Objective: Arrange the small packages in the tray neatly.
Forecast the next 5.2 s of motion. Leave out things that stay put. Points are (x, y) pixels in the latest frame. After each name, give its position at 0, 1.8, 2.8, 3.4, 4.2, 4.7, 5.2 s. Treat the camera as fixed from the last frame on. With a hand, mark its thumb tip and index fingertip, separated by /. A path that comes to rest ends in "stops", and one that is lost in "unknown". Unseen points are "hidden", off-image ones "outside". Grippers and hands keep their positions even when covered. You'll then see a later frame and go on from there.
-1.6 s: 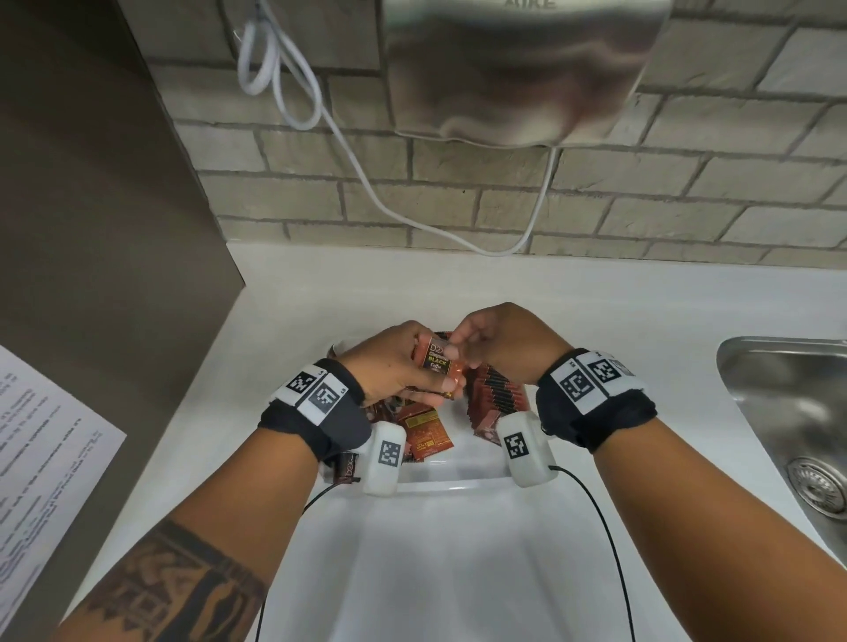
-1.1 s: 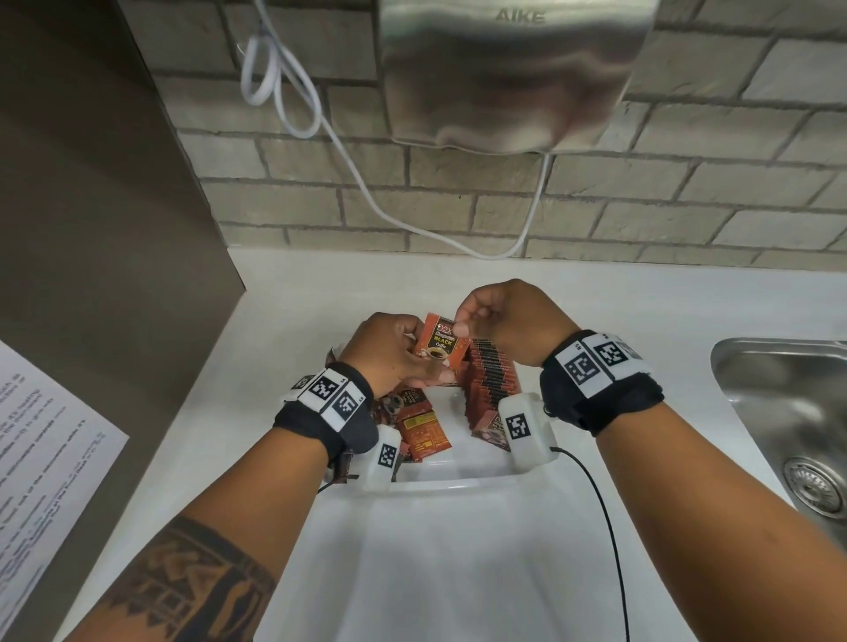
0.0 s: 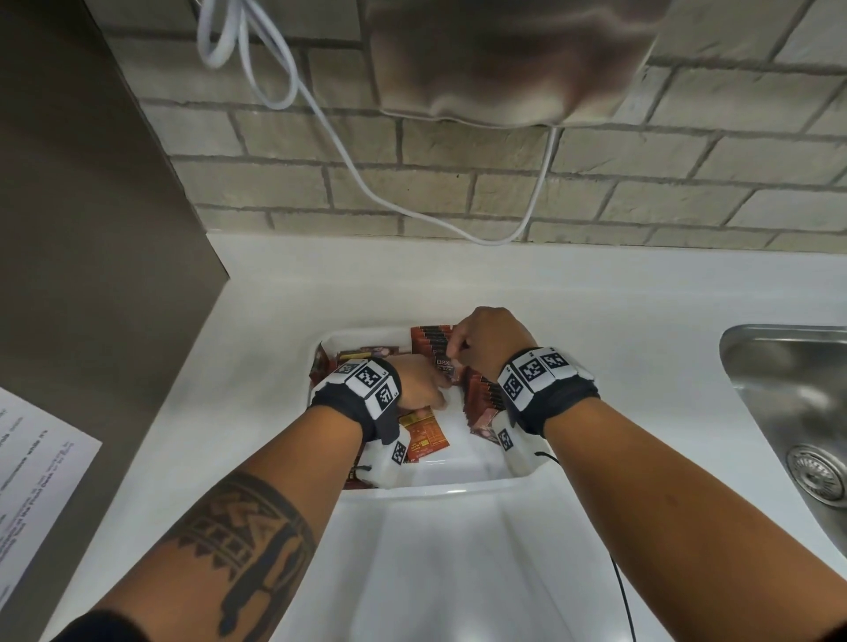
bunch of orange coffee sachets: hidden (394, 369) (382, 364) (384, 345) (368, 346) (364, 349) (367, 341)
left hand: (446, 402)/(452, 381) (360, 374)/(383, 361) (362, 381)/(371, 346) (359, 389)/(356, 322) (374, 382)/(363, 335) (370, 387)/(356, 350) (371, 333)/(369, 329)
right hand: (457, 361)/(451, 364) (395, 393)/(404, 388) (372, 365)/(381, 391) (404, 356)/(401, 368) (393, 386)/(414, 405) (371, 450)/(385, 446) (439, 378)/(435, 382)

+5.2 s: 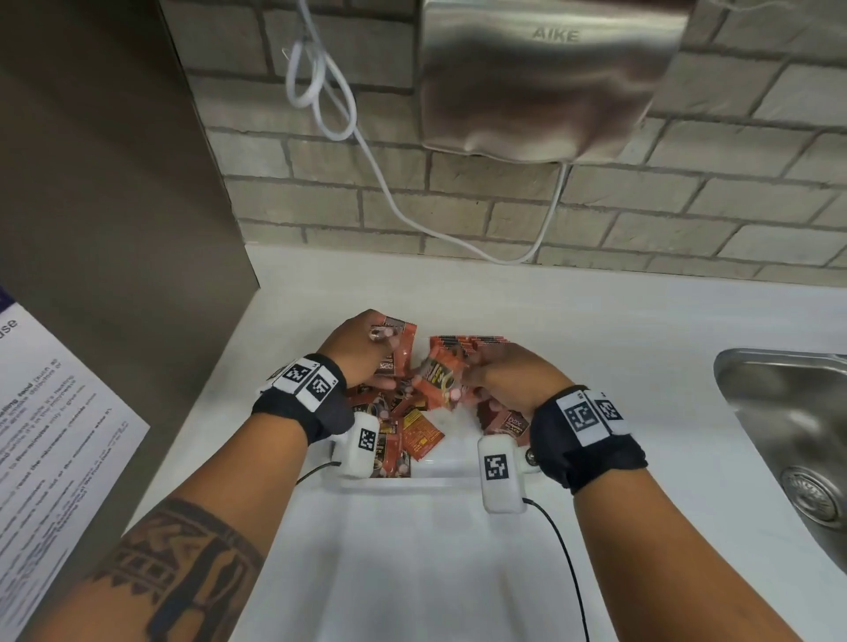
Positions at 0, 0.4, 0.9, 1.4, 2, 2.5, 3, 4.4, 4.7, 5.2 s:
bunch of orange coffee sachets: (394, 344) (449, 343) (444, 344) (420, 346) (447, 336) (449, 336) (443, 334) (473, 362) (476, 360) (463, 335)
left hand: (398, 337)/(396, 333) (441, 336)/(447, 324) (442, 348)/(431, 323) (437, 361)/(422, 322) (458, 363)/(449, 321) (449, 343)/(440, 312) (464, 333)/(444, 319) (479, 387)/(509, 316) (480, 378)/(505, 318) (487, 378)/(472, 300)
right hand: (461, 377)/(457, 381) (470, 353)/(467, 351) (481, 343)/(479, 341) (435, 367)/(443, 342) (460, 330)/(473, 308) (459, 342)/(462, 314) (437, 374)/(433, 358) (455, 342)/(447, 331) (455, 347)/(454, 337) (465, 349)/(457, 342)

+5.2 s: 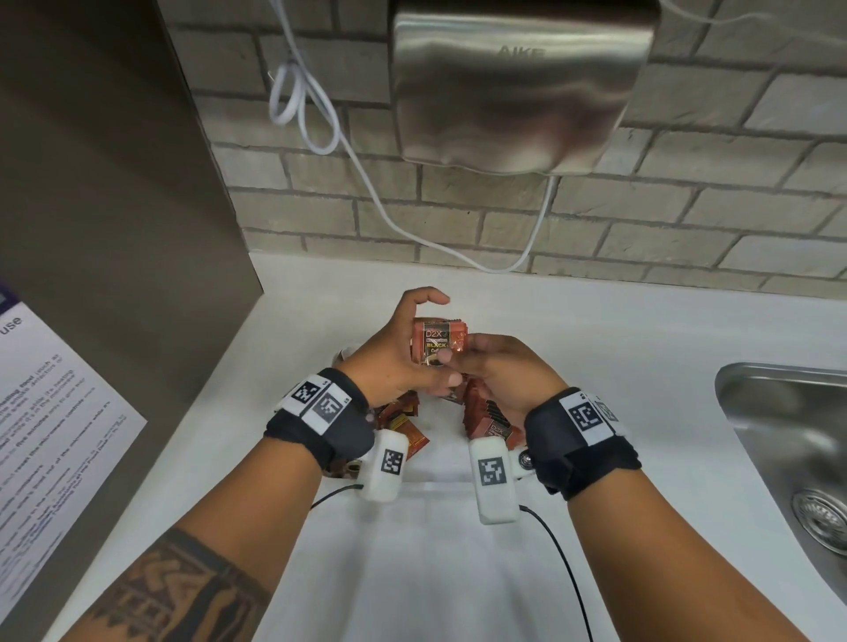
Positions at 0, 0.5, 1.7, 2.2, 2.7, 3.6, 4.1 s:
bunch of orange coffee sachets: (438, 342) (432, 358) (406, 395) (417, 439) (423, 434) (432, 379) (398, 419)
orange and black coffee sachet: hidden hidden (448, 365) (448, 382) (449, 381) hidden hidden
left hand: (459, 383)/(448, 307) (452, 389)/(451, 351) (416, 428)/(412, 406) (440, 444)/(452, 404) (447, 434)/(454, 397) (440, 399)/(448, 368) (404, 433)/(420, 414)
right hand: (440, 355)/(434, 348) (447, 348)/(450, 336) (465, 338)/(458, 343) (456, 370)/(455, 370) (459, 376)/(449, 376) (446, 373)/(451, 362) (456, 366)/(453, 368)

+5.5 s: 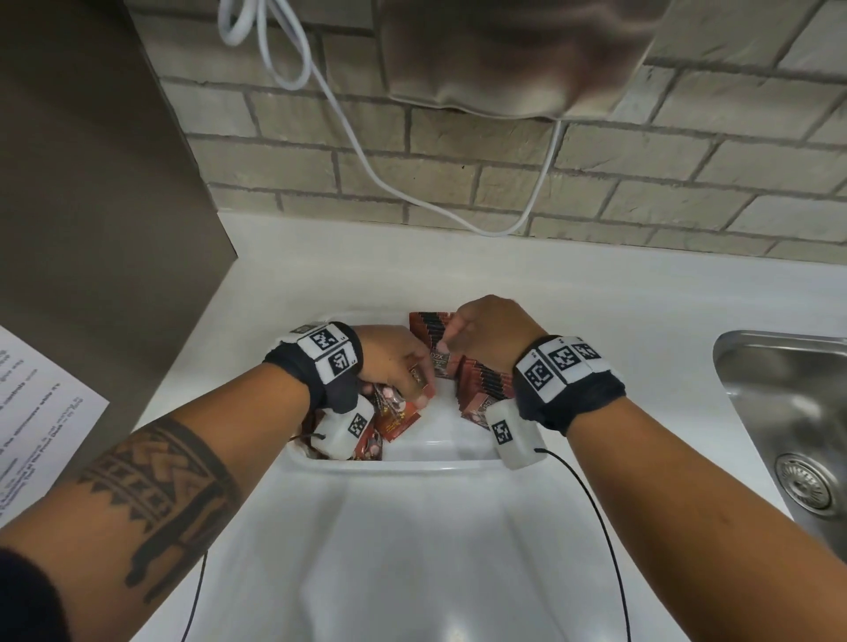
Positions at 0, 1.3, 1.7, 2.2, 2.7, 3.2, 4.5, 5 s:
bunch of orange coffee sachets: (400, 394) (401, 417) (403, 415) (400, 415) (420, 374) (377, 403) (410, 417) (436, 354)
left hand: (431, 400)/(435, 381) (431, 417)/(450, 375) (434, 412)/(448, 371) (432, 416)/(445, 384) (446, 376)/(447, 346) (409, 404)/(395, 391) (436, 411)/(440, 396) (420, 373)/(428, 362)
right hand: (442, 343)/(446, 346) (447, 339)/(449, 336) (450, 345)/(447, 345) (458, 342)/(448, 346) (450, 339)/(452, 337) (451, 327)/(449, 328) (453, 343)/(449, 345) (454, 337)/(448, 340)

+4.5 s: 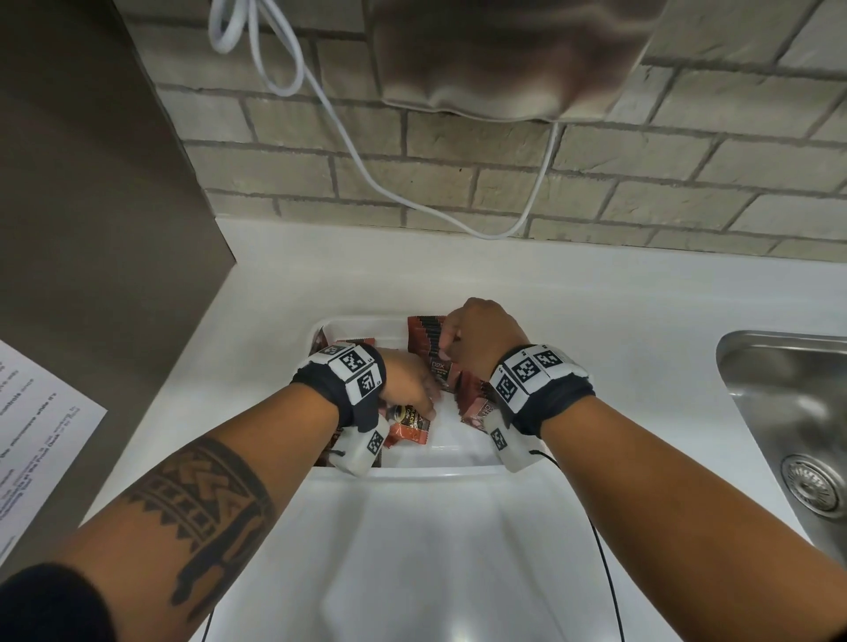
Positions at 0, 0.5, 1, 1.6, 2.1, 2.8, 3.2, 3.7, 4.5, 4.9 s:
bunch of orange coffee sachets: (409, 422) (434, 359) (437, 344) (438, 366) (441, 367) (434, 376) hidden hidden hidden hidden
handful of orange coffee sachets: hidden hidden hidden hidden hidden (386, 369) (366, 369) (344, 358) stops
left hand: (435, 416)/(439, 401) (418, 378)/(426, 367) (434, 378)/(416, 390) (429, 411)/(424, 405) (427, 416)/(409, 419) (373, 362)/(386, 353) (336, 381)/(354, 363) (316, 377)/(330, 345) (310, 371)/(323, 343) (314, 357)/(326, 329)
right hand: (452, 347)/(448, 350) (452, 341)/(446, 345) (461, 313)/(449, 325) (442, 353)/(446, 345) (438, 363)/(446, 351) (447, 366)/(437, 377) (382, 401)/(396, 395) (358, 377)/(378, 372) (366, 370)/(369, 380) (372, 366)/(368, 372)

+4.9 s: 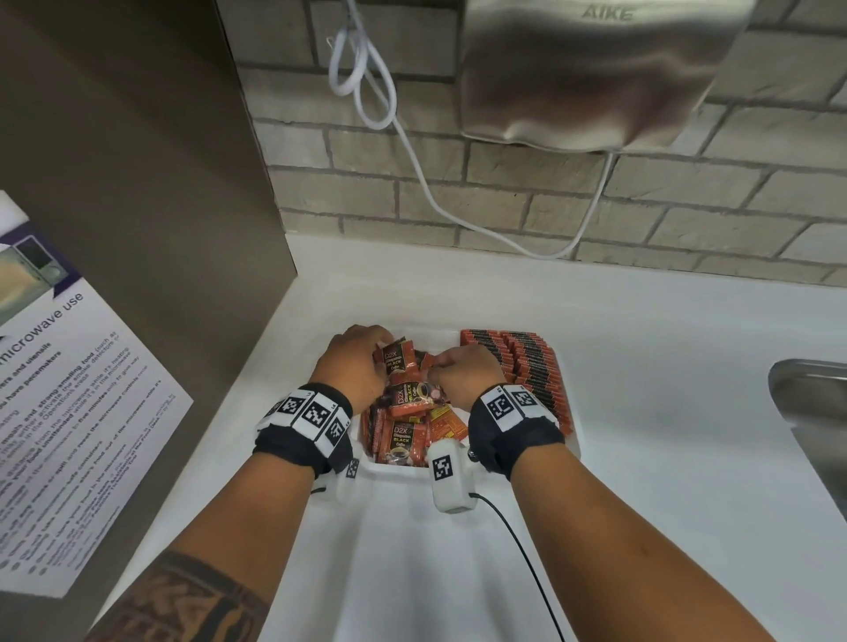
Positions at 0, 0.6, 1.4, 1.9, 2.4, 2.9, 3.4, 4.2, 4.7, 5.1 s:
handful of orange coffee sachets: (401, 361) (432, 359) (468, 336) (436, 330) (462, 343) (468, 339) (466, 331) (508, 345) (520, 328) (509, 339)
orange and black coffee sachet: hidden hidden hidden hidden hidden hidden hidden (461, 313) (442, 322) (466, 352)
left hand: (379, 361)/(389, 337) (429, 330)/(429, 312) (456, 326)/(452, 305) (442, 332)/(435, 305) (443, 329)/(453, 318) (449, 322)/(447, 316) (450, 334)/(444, 305) (460, 320)/(443, 293) (438, 326)/(435, 303) (474, 350)/(471, 316)
right hand: (432, 373)/(426, 379) (445, 349)/(448, 347) (475, 340)/(486, 338) (475, 372)/(467, 355) (458, 358)/(462, 331) (468, 349)/(475, 325) (505, 323)/(497, 304) (510, 286)/(486, 311) (506, 324)/(504, 289) (484, 301)/(471, 314)

